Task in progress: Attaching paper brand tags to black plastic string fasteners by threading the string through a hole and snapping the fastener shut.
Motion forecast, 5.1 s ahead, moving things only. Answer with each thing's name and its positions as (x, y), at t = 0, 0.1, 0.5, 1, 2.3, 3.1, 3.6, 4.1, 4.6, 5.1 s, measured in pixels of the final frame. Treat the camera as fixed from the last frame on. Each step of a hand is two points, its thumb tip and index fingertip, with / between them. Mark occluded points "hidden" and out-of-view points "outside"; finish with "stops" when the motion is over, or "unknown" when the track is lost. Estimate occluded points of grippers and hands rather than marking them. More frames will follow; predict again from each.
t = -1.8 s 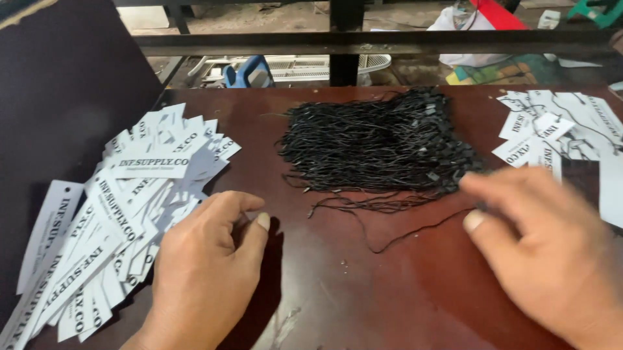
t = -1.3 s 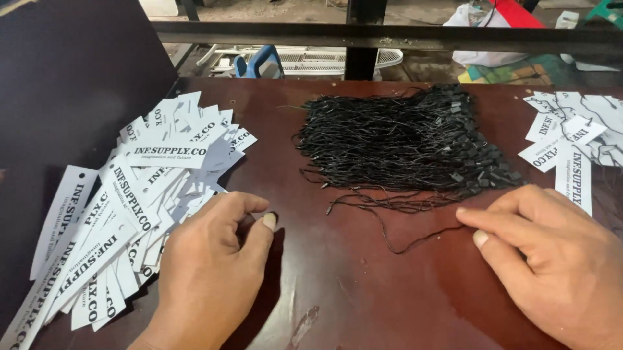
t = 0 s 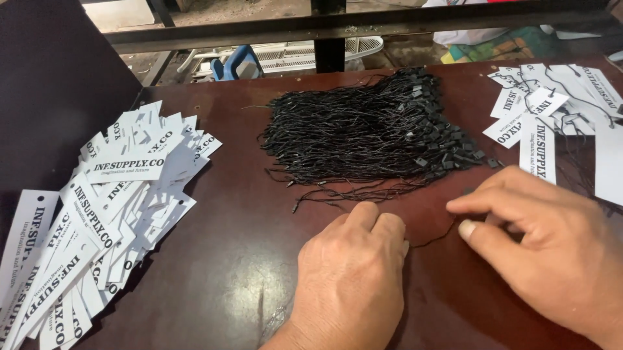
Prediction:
black string fastener: (433, 239) (434, 241) (435, 241) (435, 242) hidden (355, 203) (291, 201) (295, 201) (304, 233) (306, 233)
white paper brand tag: (127, 167) (127, 167) (127, 167) (127, 167) (127, 167) (127, 167) (127, 167) (127, 167) (104, 158) (73, 145)
left hand: (393, 237)/(383, 253) (394, 238)/(385, 254) (392, 238)/(381, 255) (392, 239)/(382, 252) (405, 240)/(409, 246) (243, 227)/(253, 211) (202, 219)/(208, 181) (185, 203)/(187, 185) (110, 171)/(114, 178) (12, 155)/outside
right hand: (469, 221)/(452, 211) (473, 220)/(450, 198) (497, 201)/(483, 191) (468, 213)/(459, 191) (467, 207)/(473, 202) (409, 218)/(400, 190) (220, 224)/(214, 216) (231, 219)/(238, 230) (240, 213)/(247, 226) (240, 217)/(246, 229)

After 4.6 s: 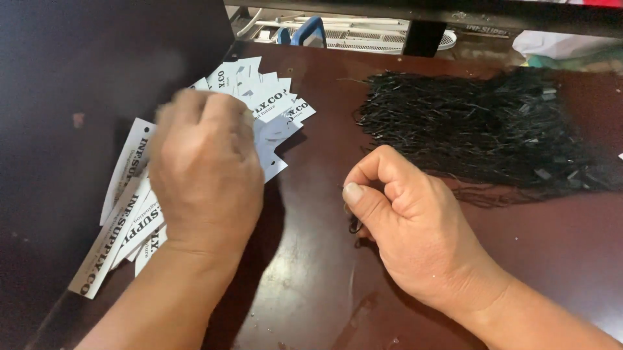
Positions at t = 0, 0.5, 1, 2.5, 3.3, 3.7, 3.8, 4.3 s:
black string fastener: (353, 222) (353, 223) (356, 222) (372, 223) (378, 232) (370, 191) (368, 181) (373, 191)
white paper brand tag: (222, 105) (209, 86) (269, 176) (348, 228) (334, 247) (380, 250) (356, 256) (458, 295)
white paper brand tag: hidden (267, 139) (258, 166) stops
left hand: (228, 120)/(232, 128) (168, 84)/(170, 36) (252, 200)/(242, 187) (360, 211)/(379, 185) (341, 179)/(366, 202) (346, 183)/(341, 201) (336, 176)/(334, 197) (317, 140)/(318, 153)
right hand: (351, 190)/(356, 204) (350, 194)/(354, 207) (352, 190)/(357, 204) (370, 180)/(370, 197) (362, 182)/(368, 204) (362, 186)/(360, 202) (364, 194)/(360, 183) (455, 239)/(414, 224)

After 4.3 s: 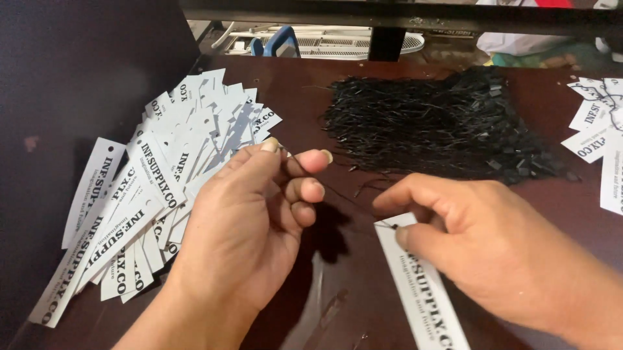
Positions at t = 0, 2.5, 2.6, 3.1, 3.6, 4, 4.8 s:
black string fastener: (338, 193) outside outside hidden hidden hidden hidden
white paper brand tag: (422, 287) outside stops
left hand: (273, 148)/(274, 160) outside outside (395, 195)/(397, 185) (369, 190)/(370, 191) (368, 192)/(366, 195) (367, 193)/(365, 197)
right hand: (413, 233)/(376, 222) outside outside (555, 197)/(542, 181) (556, 194)/(546, 188) (555, 201)/(548, 172) (560, 201)/(543, 189)

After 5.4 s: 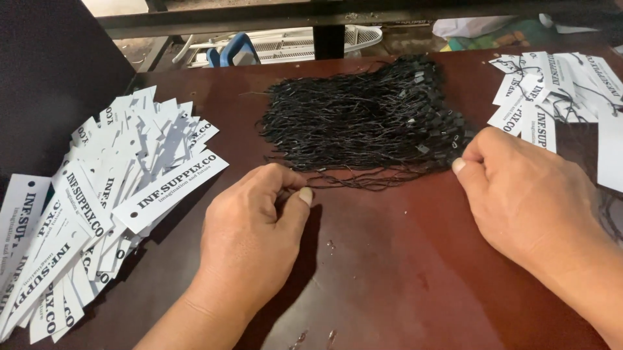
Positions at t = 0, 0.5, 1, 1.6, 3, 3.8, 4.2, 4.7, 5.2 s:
black string fastener: (456, 165) (477, 158) (465, 154) (498, 143) (163, 228) (172, 206) (176, 199) (195, 173) (201, 165)
left hand: (300, 194)/(301, 197) (301, 194)/(302, 196) (425, 186)/(420, 136) (411, 134)/(413, 148) (153, 231)/(160, 215) (109, 182)/(90, 198) (72, 174)/(73, 201) (133, 181)/(145, 187) (132, 182)/(147, 182)
right hand: (467, 160)/(476, 176) (491, 147)/(496, 162) (482, 156)/(468, 150) (530, 135)/(524, 126) (171, 232)/(148, 219) (176, 206)/(182, 217) (181, 202)/(185, 211) (201, 174)/(203, 185) (208, 166)/(209, 176)

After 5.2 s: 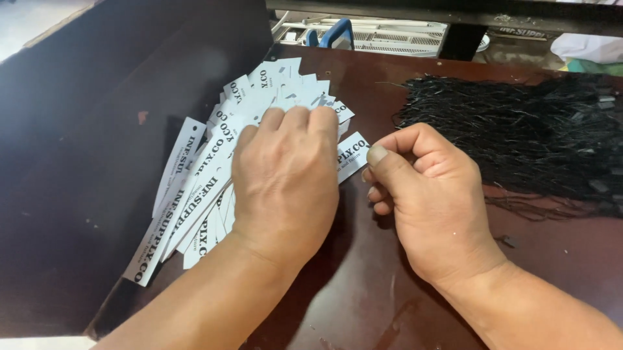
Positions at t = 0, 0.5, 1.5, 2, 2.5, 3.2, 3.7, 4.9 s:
black string fastener: (369, 149) (369, 149) (412, 179) (407, 188) (412, 190) (416, 208) (517, 207) outside
white paper brand tag: hidden (309, 79) (399, 238) (411, 261) (420, 260) (439, 285) (555, 313) outside
left hand: (297, 150)/(318, 154) (301, 89)/(283, 98) (393, 230)/(414, 180) (408, 212)/(421, 205) (409, 189)/(417, 198) (395, 192)/(398, 215) (531, 208)/(492, 203) outside
right hand: (374, 151)/(374, 161) (373, 152)/(376, 161) (421, 182)/(415, 192) (414, 196)/(414, 217) (415, 195)/(413, 205) (450, 227)/(417, 201) (523, 210)/(527, 222) outside

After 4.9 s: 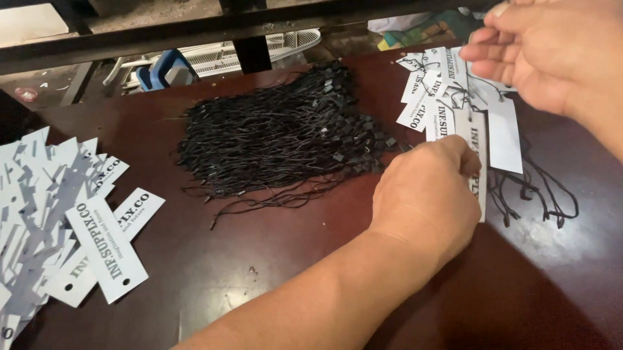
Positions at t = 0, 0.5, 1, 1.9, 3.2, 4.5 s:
black string fastener: (467, 99) (466, 78) (464, 60) (464, 63) hidden hidden
white paper brand tag: (475, 165) (480, 115) (471, 101) (479, 101) (422, 109) (422, 109)
white paper brand tag: (106, 248) (106, 248) (106, 248) (106, 248) (106, 248) (110, 208)
left hand: (439, 204)/(474, 180) (463, 192)/(473, 179) (488, 201)/(486, 185) (501, 185)/(484, 158) (138, 238)/(84, 258) (121, 234)/(99, 262)

